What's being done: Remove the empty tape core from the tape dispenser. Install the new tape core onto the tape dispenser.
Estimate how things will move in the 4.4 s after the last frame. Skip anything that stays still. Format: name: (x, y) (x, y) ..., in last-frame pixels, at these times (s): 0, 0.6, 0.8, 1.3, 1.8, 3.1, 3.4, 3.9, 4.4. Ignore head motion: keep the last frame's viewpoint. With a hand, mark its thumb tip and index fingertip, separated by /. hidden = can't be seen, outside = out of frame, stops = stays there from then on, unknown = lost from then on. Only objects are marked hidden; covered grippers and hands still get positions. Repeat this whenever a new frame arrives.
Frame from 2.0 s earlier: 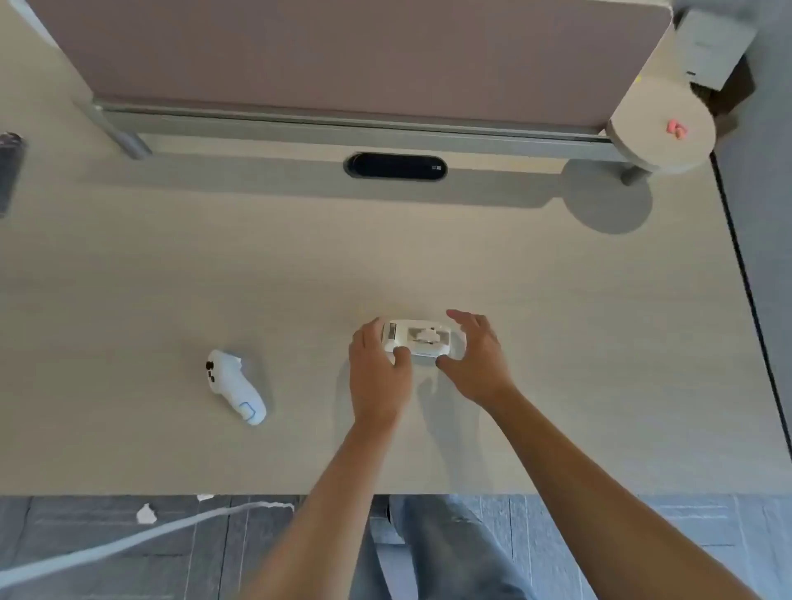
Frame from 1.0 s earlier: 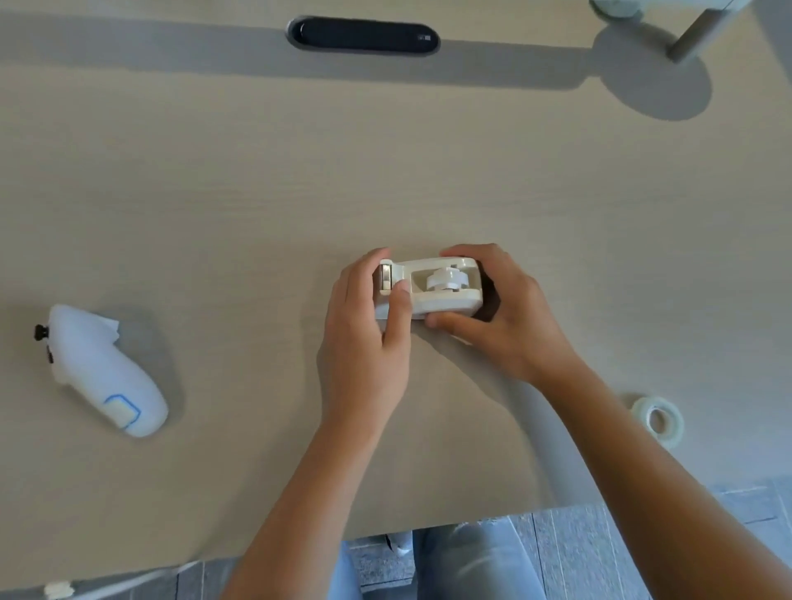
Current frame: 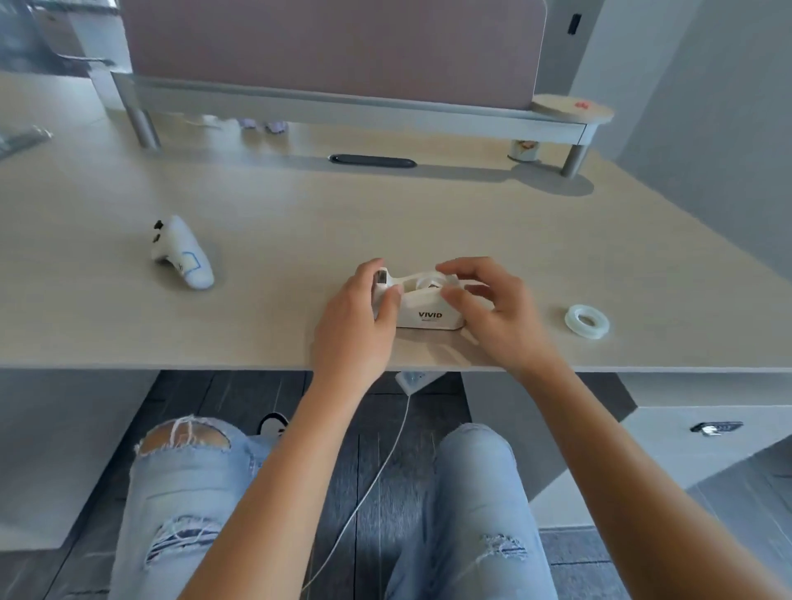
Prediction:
white tape dispenser: (421, 304) (425, 305) (425, 298) (405, 284) stops
empty tape core ring: (429, 282) (434, 286) (441, 275) (470, 246) (525, 251) (536, 266) (520, 300) (527, 316) (535, 323)
white plastic spindle hub: (433, 285) (440, 289) (448, 279) (473, 247) (524, 253) (541, 276) (530, 302) (581, 308) (607, 312)
left hand: (394, 284)/(384, 262) (422, 304)/(394, 241) (422, 301)/(403, 262) (432, 251)/(417, 222) (519, 240)/(525, 235) (547, 268)/(555, 272) (530, 291)/(547, 306) (523, 298)/(536, 304) (531, 300)/(536, 308)
right hand: (448, 286)/(439, 269) (436, 271)/(433, 272) (447, 260)/(443, 263) (481, 232)/(467, 237) (563, 232)/(563, 221) (568, 273)/(576, 255) (552, 298)/(558, 284) (589, 311)/(601, 302) (633, 311)/(632, 293)

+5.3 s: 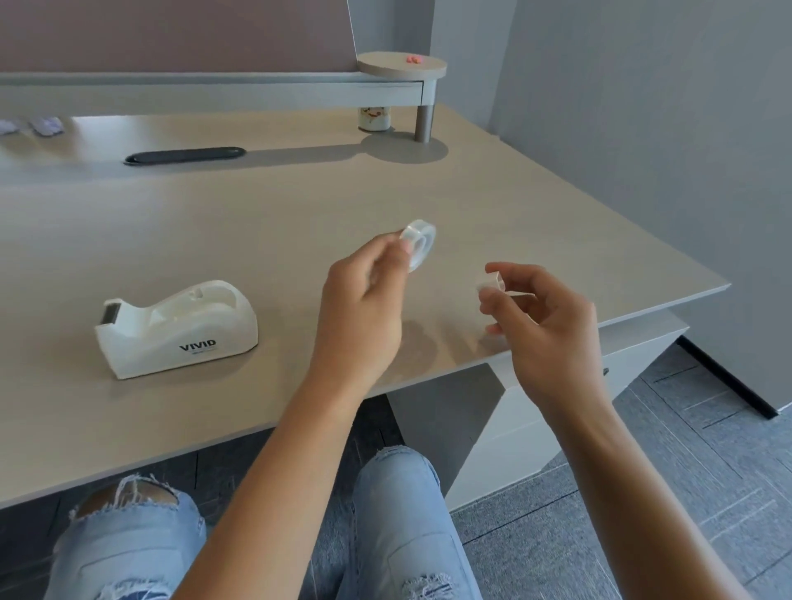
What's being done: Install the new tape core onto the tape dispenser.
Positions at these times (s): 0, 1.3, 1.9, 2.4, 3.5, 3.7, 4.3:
white plastic spindle hub: (491, 285) (185, 302) (219, 307) (227, 311) (199, 311) (201, 319) (205, 330)
clear tape roll: (417, 245) (132, 320) (155, 320) (163, 323) (142, 321) (137, 327) (139, 341)
left hand: (398, 244)/(423, 252) (162, 314)/(195, 294) (200, 325)/(213, 292) (202, 327)/(219, 294) (173, 321)/(199, 301) (172, 325)/(192, 292) (204, 343)/(195, 319)
right hand: (491, 284)/(488, 269) (204, 312)/(186, 284) (240, 303)/(219, 285) (251, 300)/(231, 289) (194, 313)/(219, 262) (197, 325)/(215, 303) (210, 346)/(218, 326)

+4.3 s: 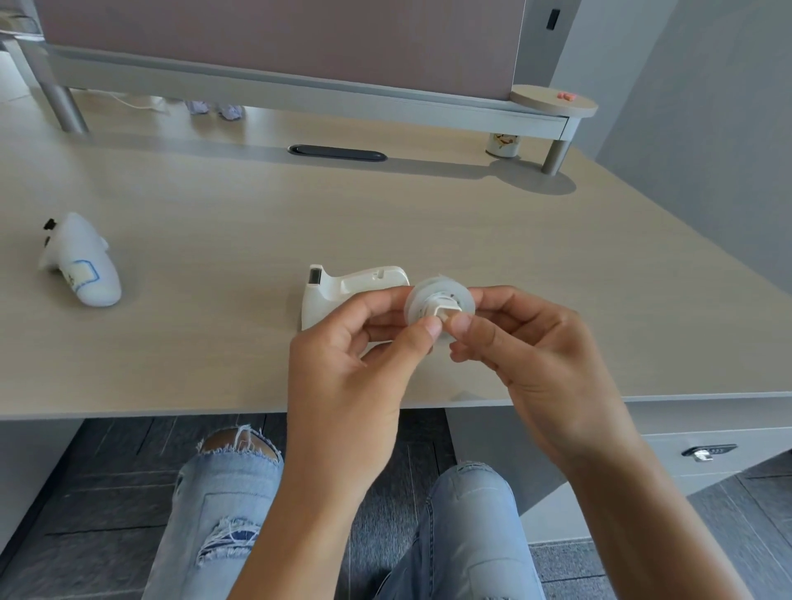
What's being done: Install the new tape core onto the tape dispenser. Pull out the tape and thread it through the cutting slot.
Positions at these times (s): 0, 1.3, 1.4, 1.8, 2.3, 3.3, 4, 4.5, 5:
white tape dispenser: (350, 288) (350, 288) (350, 288) (350, 288) (350, 288) (366, 302) (370, 308) stops
white plastic spindle hub: (442, 310) (433, 313) (433, 313) (436, 320) (418, 284) (392, 273) (383, 280) (378, 283) (375, 286)
clear tape roll: (439, 307) (433, 312) (433, 312) (436, 317) (418, 282) (394, 267) (383, 273) (376, 277) (370, 278)
left hand: (432, 321)/(429, 299) (416, 322)/(416, 303) (416, 324)/(417, 304) (414, 323)/(416, 307) (377, 298)/(371, 270) (360, 307)/(335, 265) (358, 306)/(334, 264) (357, 305)/(330, 261) (357, 305)/(328, 258)
right hand: (461, 325)/(450, 310) (448, 320)/(444, 306) (451, 319)/(444, 307) (461, 324)/(440, 319) (425, 287)/(429, 274) (394, 272)/(394, 258) (386, 280)/(381, 267) (393, 277)/(388, 272) (389, 271)/(380, 269)

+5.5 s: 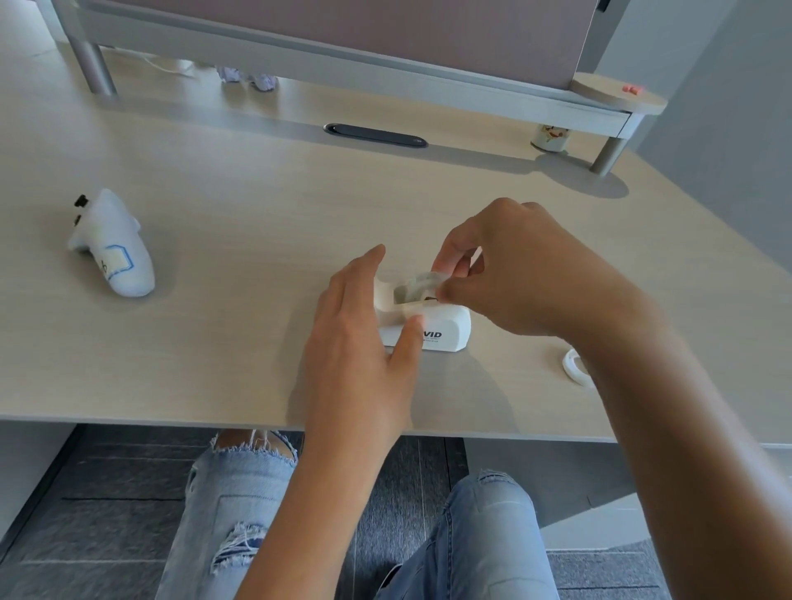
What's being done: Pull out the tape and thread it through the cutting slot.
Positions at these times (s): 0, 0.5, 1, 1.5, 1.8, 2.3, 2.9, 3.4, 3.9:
clear tape roll: (427, 287) (434, 286) (427, 288) (428, 287) (430, 285) (436, 279) (452, 284) hidden hidden
left hand: (412, 318)/(379, 249) (410, 320)/(376, 251) (413, 318)/(373, 249) (417, 319)/(387, 258) (405, 294)/(399, 276) (421, 267)/(431, 261) (444, 261)/(449, 269) (440, 262)/(441, 265) (424, 258)/(419, 269)
right hand: (443, 279)/(432, 280) (458, 280)/(445, 279) (461, 278)/(434, 273) (425, 281)/(415, 276) (431, 284)/(438, 280) (433, 284)/(441, 278) (451, 288)/(449, 272) (456, 285)/(448, 270) (455, 286)/(452, 280)

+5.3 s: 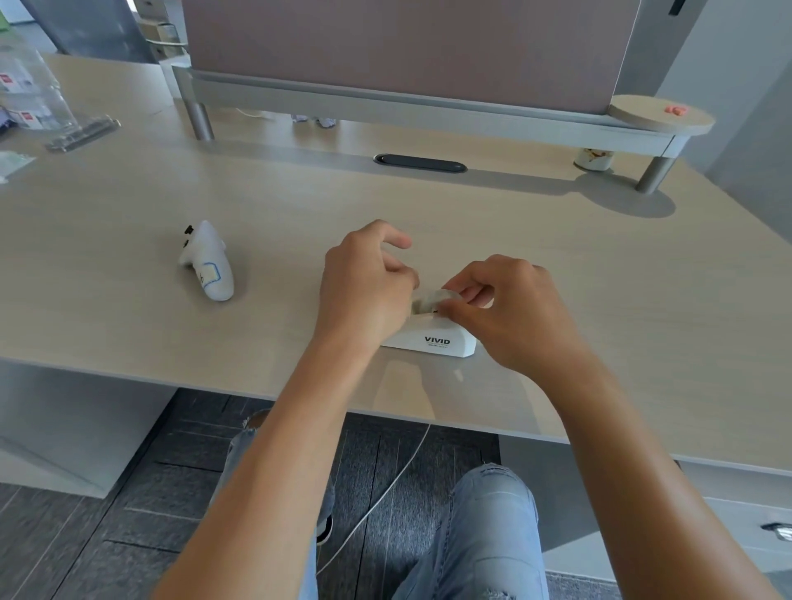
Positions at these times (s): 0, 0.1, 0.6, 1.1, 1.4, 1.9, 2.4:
left hand: (400, 272)/(409, 244) (387, 268)/(396, 239) (364, 290)/(364, 265) (347, 292)/(340, 274) (342, 299)/(340, 283) (355, 308)/(360, 294) (325, 304)/(339, 287)

